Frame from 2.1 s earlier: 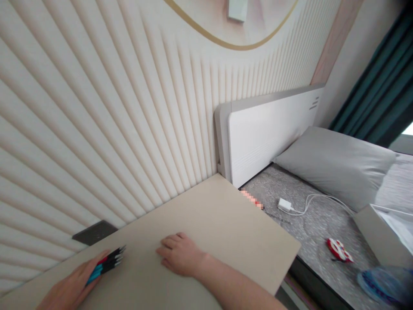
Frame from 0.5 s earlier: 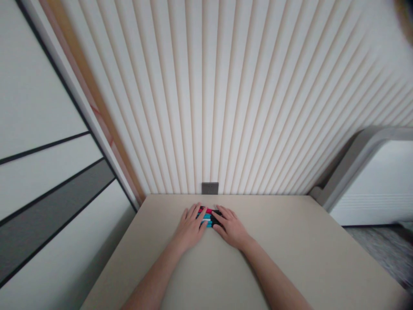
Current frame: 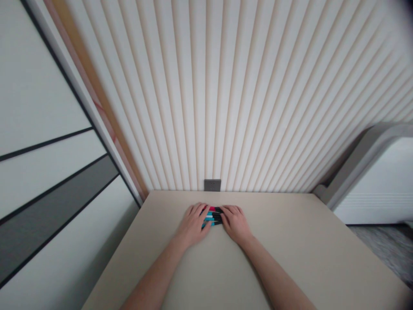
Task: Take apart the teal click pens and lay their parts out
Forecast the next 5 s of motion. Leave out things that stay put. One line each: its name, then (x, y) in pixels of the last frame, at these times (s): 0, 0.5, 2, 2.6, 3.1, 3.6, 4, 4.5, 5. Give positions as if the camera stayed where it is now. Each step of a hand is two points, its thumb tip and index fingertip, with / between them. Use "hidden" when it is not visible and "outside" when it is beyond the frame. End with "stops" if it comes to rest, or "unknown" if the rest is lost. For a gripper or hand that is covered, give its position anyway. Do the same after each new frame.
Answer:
left hand: (210, 222)/(212, 207) (212, 222)/(211, 206) (211, 221)/(211, 207) (210, 221)/(213, 207) (213, 226)/(214, 212) (206, 237)/(202, 215) (211, 238)/(207, 212) (213, 219)/(209, 205) (215, 228)/(209, 208)
right hand: (224, 215)/(219, 208) (217, 221)/(216, 205) (219, 219)/(216, 205) (214, 229)/(216, 204) (221, 218)/(220, 211) (223, 231)/(221, 218) (225, 229)/(224, 214) (221, 214)/(223, 203) (221, 220)/(222, 203)

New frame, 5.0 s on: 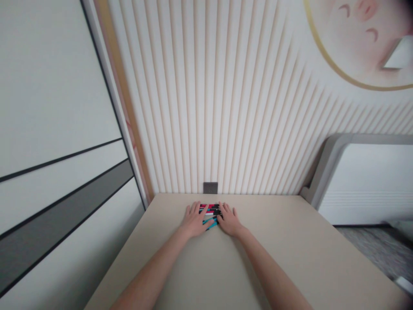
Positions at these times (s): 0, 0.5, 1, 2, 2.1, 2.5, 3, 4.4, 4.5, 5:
left hand: (212, 221)/(208, 206) (211, 227)/(210, 209) (204, 224)/(209, 215) (201, 230)/(207, 225) (203, 231)/(207, 227) (204, 229)/(207, 227) (203, 229)/(206, 229) (202, 229)/(206, 228) (202, 229)/(206, 229) (198, 224)/(200, 224)
right hand: (218, 216)/(219, 203) (215, 218)/(217, 208) (226, 223)/(222, 220) (224, 225)/(221, 226) (224, 223)/(222, 226) (225, 221)/(224, 234) (224, 221)/(224, 232) (224, 225)/(222, 225) (223, 226)/(221, 226) (223, 225)/(222, 219)

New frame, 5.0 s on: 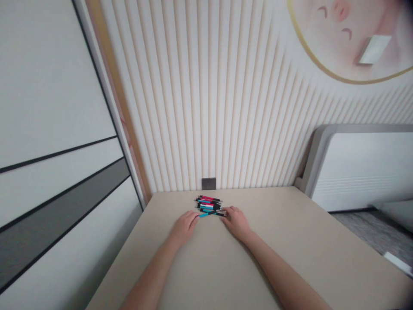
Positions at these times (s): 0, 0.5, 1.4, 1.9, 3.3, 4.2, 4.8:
teal click pen: (206, 214) (205, 214) (213, 225) (212, 225) (215, 230) (216, 230) (216, 226)
left hand: (198, 218)/(201, 218) (197, 218)/(200, 219) (213, 230)/(213, 224) (212, 227)/(209, 228) (215, 232)/(213, 232) (216, 234)/(213, 232) (209, 228)/(210, 227)
right hand: (223, 217)/(222, 212) (221, 212)/(221, 207) (225, 222)/(225, 231) (226, 224)/(224, 225) (225, 228)/(222, 229) (223, 230)/(225, 235) (228, 226)/(226, 225)

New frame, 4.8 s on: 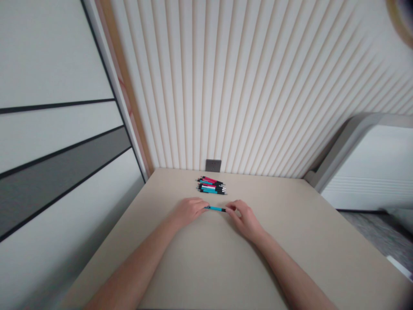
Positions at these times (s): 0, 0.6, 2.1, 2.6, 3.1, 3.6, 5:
teal click pen: (216, 208) (216, 205) (215, 205) (215, 206) (212, 203) (212, 206) (201, 197)
left hand: (208, 210)/(209, 208) (207, 207)/(209, 205) (206, 206)/(209, 205) (206, 206)/(209, 205) (205, 204)/(208, 202) (210, 210)/(210, 206) (196, 202)/(208, 198)

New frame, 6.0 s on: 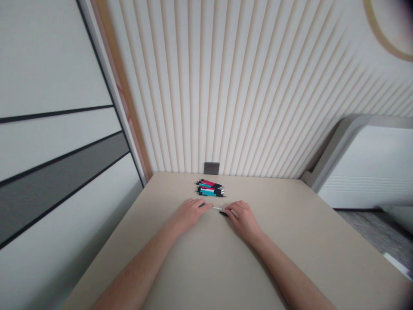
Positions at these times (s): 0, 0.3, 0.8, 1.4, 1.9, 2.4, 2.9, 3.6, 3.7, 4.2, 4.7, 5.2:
black pen grip section: (225, 214) (225, 212) (226, 208) (228, 205) (228, 205) hidden hidden (230, 207) (229, 205) (230, 207) stops
left hand: (200, 210)/(212, 208) (193, 207)/(205, 201) stops

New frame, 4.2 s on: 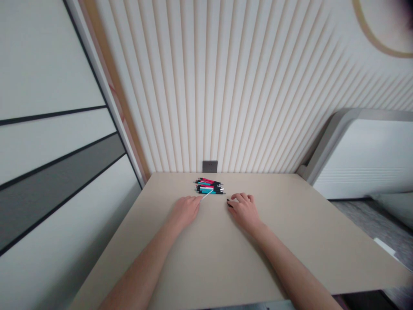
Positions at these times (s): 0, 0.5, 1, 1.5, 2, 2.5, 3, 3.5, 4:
right hand: (231, 207)/(228, 206) (231, 208)/(227, 203) (227, 207)/(226, 205) (220, 210)/(216, 204) (235, 210)/(230, 198) (234, 207)/(229, 200) (232, 207)/(229, 200) (231, 201)/(228, 201) (230, 200)/(229, 204)

